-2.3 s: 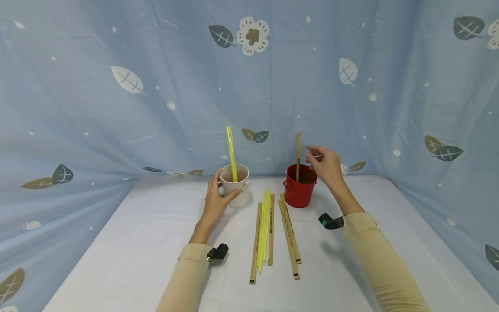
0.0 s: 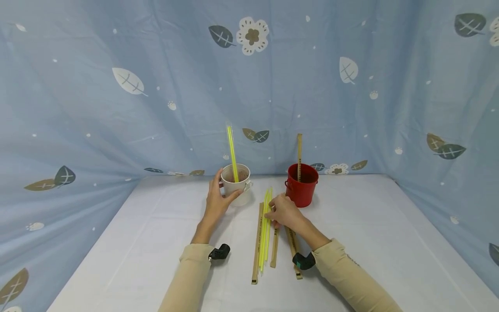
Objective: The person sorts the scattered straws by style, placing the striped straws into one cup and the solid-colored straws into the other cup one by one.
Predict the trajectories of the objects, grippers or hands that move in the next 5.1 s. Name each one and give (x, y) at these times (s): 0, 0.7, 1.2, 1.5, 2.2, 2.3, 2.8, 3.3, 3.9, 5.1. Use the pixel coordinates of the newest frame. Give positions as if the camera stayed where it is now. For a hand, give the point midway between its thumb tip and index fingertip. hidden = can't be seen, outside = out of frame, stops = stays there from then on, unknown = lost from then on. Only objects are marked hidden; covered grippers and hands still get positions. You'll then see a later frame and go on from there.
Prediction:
yellow straw: (268, 226) (269, 225) (271, 225) (271, 225) (274, 224) (274, 223) (273, 217) (273, 213) (271, 203) (267, 179)
right hand: (265, 212) (267, 219) (268, 220) (269, 219) (269, 216) (268, 213) (267, 206) (267, 202) (267, 194) (265, 174)

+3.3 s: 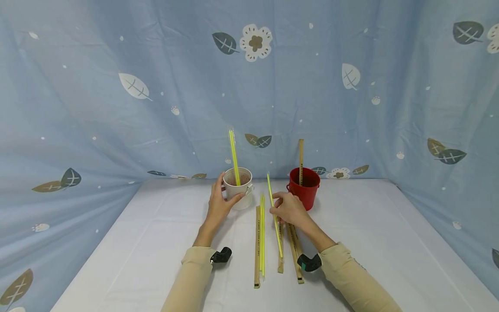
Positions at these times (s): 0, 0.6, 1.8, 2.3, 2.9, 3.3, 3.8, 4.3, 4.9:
yellow straw: (274, 216) (273, 206) (270, 182) (265, 167) (260, 148) (255, 136) (251, 140) (245, 158) (244, 165)
right hand: (269, 205) (269, 197) (267, 177) (263, 162) (258, 147) (252, 136) (247, 141) (242, 156) (242, 162)

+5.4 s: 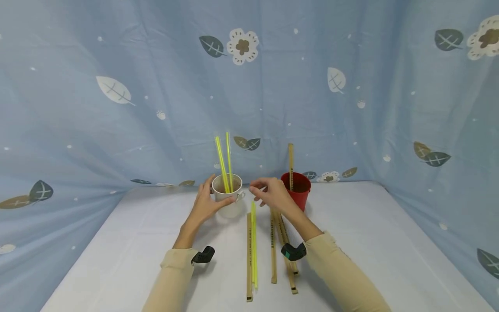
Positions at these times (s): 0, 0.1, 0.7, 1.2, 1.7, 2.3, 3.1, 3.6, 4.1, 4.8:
yellow straw: (256, 250) (256, 250) (256, 250) (259, 248) (261, 249) (262, 247) (265, 242) (262, 226) (262, 213) (261, 196)
right hand: (246, 189) (251, 199) (253, 219) (254, 225) (254, 232) (254, 229) (257, 224) (257, 211) (258, 204) (260, 191)

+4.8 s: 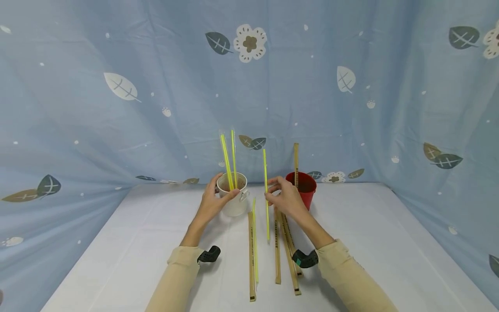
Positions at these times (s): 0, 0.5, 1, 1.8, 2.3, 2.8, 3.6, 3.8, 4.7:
yellow straw: (266, 196) (264, 175) (260, 156) (246, 142) (242, 160) (241, 165) (236, 169) stops
right hand: (264, 190) (261, 173) (258, 157) (243, 147) (238, 162) (237, 168) (243, 176) (245, 183) (252, 215)

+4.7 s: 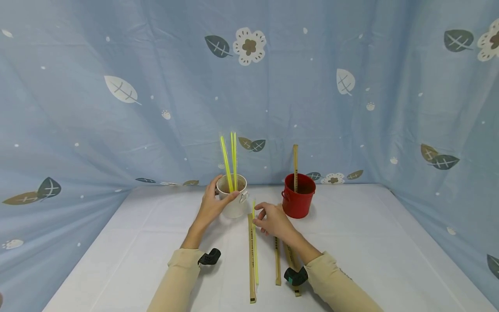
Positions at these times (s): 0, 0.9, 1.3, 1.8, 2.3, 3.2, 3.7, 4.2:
yellow straw: (256, 244) (256, 244) (261, 244) (259, 244) (261, 244) (263, 243) (264, 237) (262, 229)
right hand: (252, 216) (252, 221) (255, 219) (252, 223) (252, 229) (256, 223) (256, 217) (257, 210)

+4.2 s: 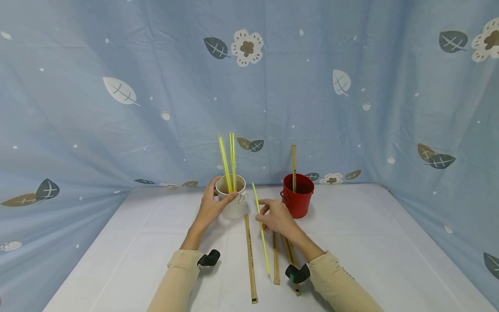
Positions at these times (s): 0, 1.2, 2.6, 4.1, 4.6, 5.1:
yellow straw: (261, 229) (257, 189) (248, 149) (236, 171) stops
right hand: (256, 210) (254, 180) (245, 149) (238, 172) (238, 176) (242, 185)

